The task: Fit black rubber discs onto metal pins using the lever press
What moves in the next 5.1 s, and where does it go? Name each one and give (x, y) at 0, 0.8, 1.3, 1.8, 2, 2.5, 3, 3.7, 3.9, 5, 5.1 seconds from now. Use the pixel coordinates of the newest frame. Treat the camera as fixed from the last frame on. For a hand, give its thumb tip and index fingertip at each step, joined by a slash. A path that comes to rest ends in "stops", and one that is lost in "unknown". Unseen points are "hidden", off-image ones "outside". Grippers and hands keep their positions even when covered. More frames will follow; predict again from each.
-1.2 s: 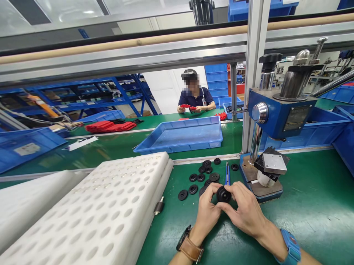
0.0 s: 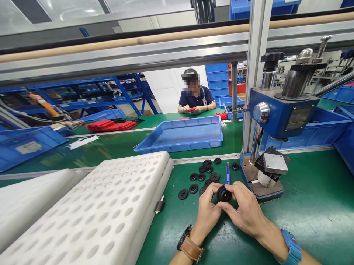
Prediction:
roller pin with black discs fitted: (223, 194) (224, 193) (224, 195) (225, 197) (225, 198) (222, 199) (223, 200) (225, 197) (228, 194) stops
left hand: (224, 198)/(223, 198) (220, 196)/(223, 196) (221, 197)/(225, 197) (223, 203)/(227, 198) (227, 203)/(228, 196) (228, 204)/(226, 192) (228, 205)/(230, 200) (226, 204)/(231, 198) (225, 201)/(229, 197) (225, 201)/(230, 203) (224, 200)/(229, 203)
right hand: (221, 201)/(224, 193) (224, 198)/(225, 190) (221, 201)/(226, 195) (223, 203)/(226, 202) (223, 205)/(227, 202) (223, 205)/(224, 200) (223, 206)/(223, 199) (224, 206)/(225, 199) (228, 201)/(230, 197) (227, 206)/(233, 196) (227, 205)/(232, 196)

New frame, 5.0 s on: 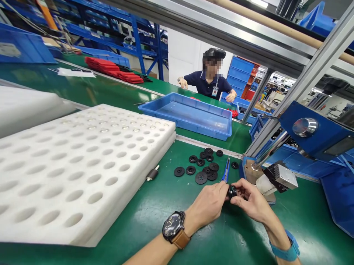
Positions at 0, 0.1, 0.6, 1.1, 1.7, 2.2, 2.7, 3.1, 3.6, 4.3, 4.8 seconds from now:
roller pin with black discs fitted: (231, 192) (231, 190) (228, 192) (226, 191) (229, 189) (228, 187) (235, 165) (292, 163) (295, 164) stops
press lever with red knob: (352, 125) (352, 125) (352, 125) (352, 125) (352, 125) (352, 125) (352, 125) (352, 125) (333, 124) (333, 152) (322, 169)
left hand: (222, 194)/(227, 198) (222, 193)/(227, 197) (229, 197)/(232, 191) (227, 195)/(230, 185) (218, 192)/(225, 192) (219, 190)/(224, 191) (242, 167)/(234, 163) (298, 169)/(294, 168) (307, 170)/(299, 172) (305, 170)/(299, 174) (305, 169)/(297, 175)
right hand: (229, 199)/(232, 192) (228, 198)/(232, 192) (226, 200)/(227, 188) (227, 199)/(227, 186) (230, 195)/(230, 189) (228, 193)/(228, 188) (281, 217)/(269, 203) outside unknown

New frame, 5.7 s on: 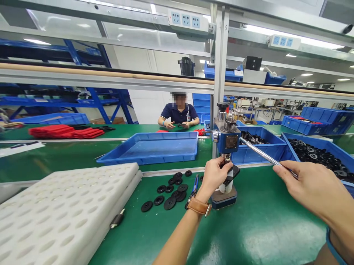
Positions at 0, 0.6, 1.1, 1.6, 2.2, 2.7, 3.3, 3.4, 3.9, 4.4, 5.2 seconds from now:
roller pin with black discs fitted: (226, 163) (225, 164) (224, 163) (225, 163) (223, 163) (224, 163) (224, 162) (225, 162) (224, 161) (214, 200) (232, 233)
press lever with red knob: (265, 156) (261, 161) (261, 160) (258, 161) (256, 162) (256, 163) (255, 162) (256, 163) (257, 161) (276, 112) (276, 112)
left hand: (232, 163)/(231, 166) (230, 163)/(231, 162) (231, 163)/(231, 162) (231, 163)/(232, 162) (231, 163)/(232, 162) (232, 163)/(231, 162) (232, 164)/(231, 161) (232, 164)/(231, 161) (233, 164)/(232, 162) (214, 196)/(214, 200) (230, 220)/(234, 223)
right hand: (273, 168)/(276, 171) (274, 173)/(273, 171) (272, 174)/(270, 170) (270, 176)/(269, 172) (267, 178)/(266, 173) (268, 178)/(267, 173) (267, 179)/(267, 173) (267, 179)/(267, 174) (275, 178)/(271, 174) (269, 186)/(279, 163) (236, 244)/(241, 208)

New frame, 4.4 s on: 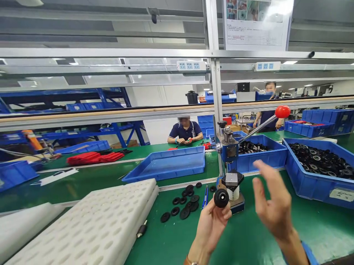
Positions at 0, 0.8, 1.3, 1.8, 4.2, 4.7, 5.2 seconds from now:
roller pin with black discs fitted: (221, 199) (240, 229) hidden hidden hidden hidden hidden
dark roller pin with white tip: (142, 230) (142, 230) (142, 230) (142, 230) hidden hidden (185, 205)
left hand: (220, 196)/(221, 200) (236, 217)/(241, 222) unknown
right hand: (257, 179)/(258, 161) (243, 236)/(245, 205) (297, 168)/(295, 169) (255, 165)/(254, 157) unknown

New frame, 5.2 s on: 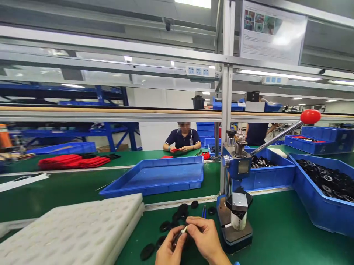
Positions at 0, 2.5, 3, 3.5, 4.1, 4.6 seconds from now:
dark roller pin with white tip: (179, 236) hidden (189, 233) (186, 238) (185, 240) (184, 242)
black rubber disc: hidden hidden (197, 227) (195, 232) stops

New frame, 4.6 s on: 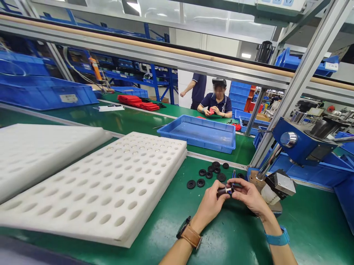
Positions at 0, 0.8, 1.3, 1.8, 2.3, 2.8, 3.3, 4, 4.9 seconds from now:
dark roller pin with white tip: (223, 191) (224, 191) (218, 186) (221, 188) (225, 190) (224, 192) (223, 191) (222, 191) (210, 182)
black rubber disc: (231, 189) (231, 189) (233, 186) (234, 183) (234, 186) (231, 186) (228, 188) (227, 190) (214, 179)
left hand: (226, 194)/(225, 192) (226, 193)/(226, 192) (222, 183)/(221, 185) unknown
right hand: (233, 196)/(229, 182) (233, 192)/(229, 181) (239, 184)/(230, 177) (237, 185)/(231, 176) (233, 195)/(229, 179) (234, 191)/(229, 179) (225, 197)/(224, 181) (236, 183)/(232, 176) (224, 178)/(223, 178)

